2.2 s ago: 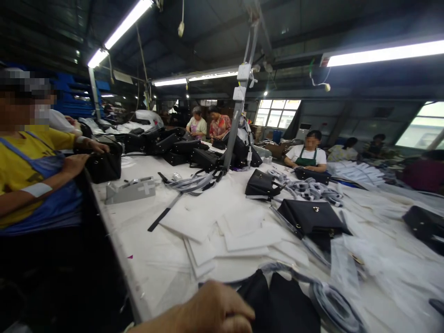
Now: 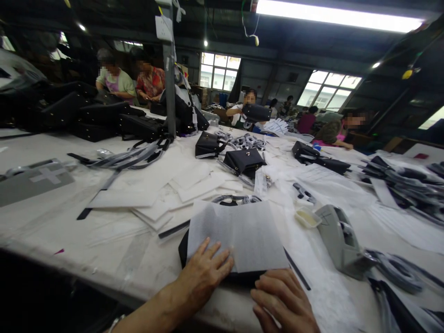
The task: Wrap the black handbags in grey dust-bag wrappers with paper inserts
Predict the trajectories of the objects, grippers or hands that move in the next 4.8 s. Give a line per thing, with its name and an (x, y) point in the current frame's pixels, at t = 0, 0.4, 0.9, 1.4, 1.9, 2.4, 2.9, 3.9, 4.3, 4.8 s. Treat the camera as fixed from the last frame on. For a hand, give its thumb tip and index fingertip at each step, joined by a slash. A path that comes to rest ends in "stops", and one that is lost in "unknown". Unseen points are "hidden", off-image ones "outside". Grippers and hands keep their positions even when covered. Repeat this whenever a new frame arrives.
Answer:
translucent grey-white wrapper sheet: (236, 238) (233, 235) (236, 235) (237, 237) (233, 245) (237, 245) (235, 250) (234, 244) stops
left hand: (223, 273)/(234, 261) (219, 271)/(233, 265) (232, 243)/(236, 244) (226, 243)/(232, 240) (226, 225)/(227, 225) (230, 213)/(227, 203) (221, 227)/(230, 225) (235, 235)/(233, 227) (232, 225)/(228, 226) (240, 237)/(229, 228)
right hand: (257, 296)/(251, 292) (233, 251)/(226, 237) (235, 255)/(229, 237) (238, 229)/(231, 230) (233, 236)/(233, 223) (235, 235)/(233, 226) (253, 227)/(253, 209) (237, 230)/(233, 226) (238, 224)/(239, 232) (242, 220)/(252, 203)

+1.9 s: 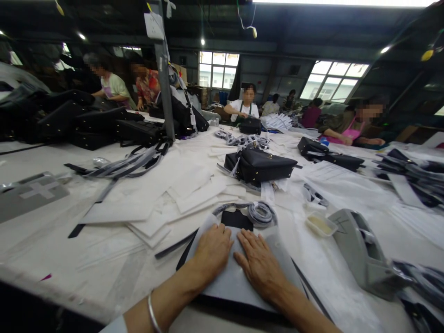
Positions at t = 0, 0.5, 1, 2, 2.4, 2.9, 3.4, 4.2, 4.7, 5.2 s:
black handbag with gold clasp: (239, 266) (238, 264) (240, 271) (238, 266) (239, 265) (238, 269) (238, 268) (239, 277) stops
translucent grey-white wrapper sheet: (237, 264) (241, 264) (239, 270) (238, 262) (239, 262) (241, 264) (239, 266) (240, 277) (240, 277) (239, 271)
left hand: (229, 239)/(229, 239) (233, 224)/(229, 211) (223, 242)/(232, 241) (239, 251)/(236, 241) (235, 239)/(231, 239) (245, 254)/(232, 243) (229, 248)/(228, 242) (239, 290)/(239, 260) (227, 277)/(224, 271) (228, 286)/(231, 290)
right hand: (236, 252)/(237, 235) (239, 251)/(236, 239) (259, 241)/(258, 219) (241, 245)/(237, 239) (241, 237)/(243, 246) (246, 233)/(257, 212) (245, 243)/(241, 244) (246, 270)/(235, 264) (245, 282)/(234, 270) (242, 280)/(238, 265)

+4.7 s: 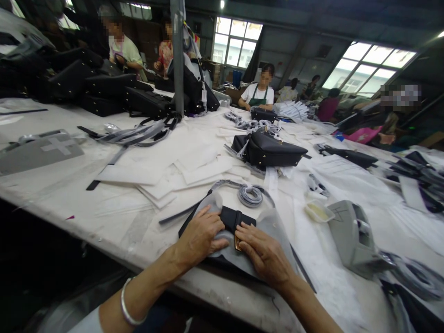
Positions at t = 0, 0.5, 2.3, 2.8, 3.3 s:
left hand: (225, 239)/(223, 234) (226, 245)/(228, 249) (230, 254)/(235, 256) (221, 249)/(230, 255) (229, 216)/(225, 208)
right hand: (242, 244)/(232, 234) (239, 243)/(236, 232) (237, 238)/(234, 243) (239, 238)/(236, 240) (234, 234)/(240, 216)

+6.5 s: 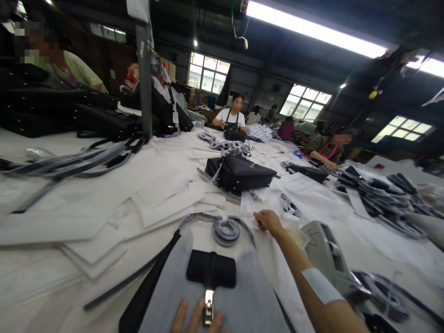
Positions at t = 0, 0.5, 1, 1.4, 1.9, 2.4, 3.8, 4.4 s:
black handbag with gold clasp: hidden (205, 291) (203, 292) (202, 290) (203, 287) (201, 273) (210, 259) (207, 255)
translucent grey-white wrapper sheet: hidden (211, 291) (209, 287) (208, 284) (209, 280) (138, 271) (146, 267) (147, 264)
thin translucent wrapping strip: (248, 208) (282, 253) (297, 246) (310, 241) (441, 248) outside hidden hidden
right hand: (253, 211)/(255, 216) (279, 252)/(285, 254) unknown

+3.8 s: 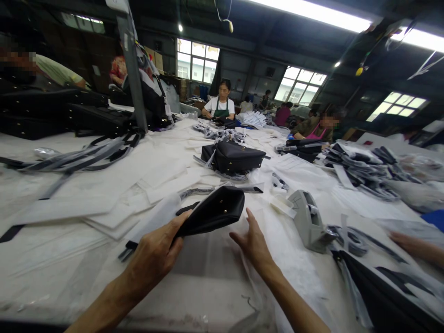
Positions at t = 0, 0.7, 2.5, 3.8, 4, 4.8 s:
black handbag with gold clasp: (205, 215) (203, 212) (220, 247) (202, 238) (202, 238) (202, 232)
translucent grey-white wrapper sheet: (156, 220) (157, 218) (232, 244) (208, 237) (208, 237) (204, 230)
left hand: (177, 234)/(189, 212) (176, 232)/(187, 209) (237, 273)/(243, 259) (207, 258)/(222, 245) (211, 259)/(221, 244) (192, 253)/(217, 237)
right hand: (235, 231)/(247, 209) (223, 254)/(224, 234) (232, 196)/(234, 185) (231, 221)/(228, 224) (226, 212)/(226, 218) (274, 239)/(277, 248)

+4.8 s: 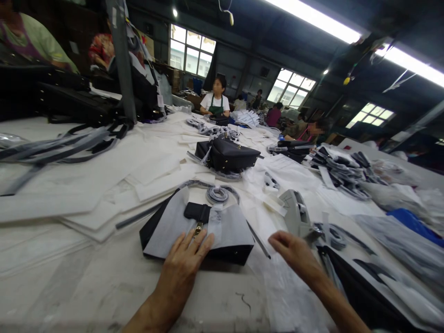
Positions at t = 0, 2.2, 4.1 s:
translucent grey-white wrapper sheet: (200, 229) (213, 233) (228, 225)
white folded foam insert: hidden (184, 142) (206, 231)
left hand: (187, 253)/(213, 237) (215, 256)/(218, 243) (209, 244)/(212, 235)
right hand: (268, 237)/(270, 246) (196, 157)/(196, 157) (212, 249)/(198, 237)

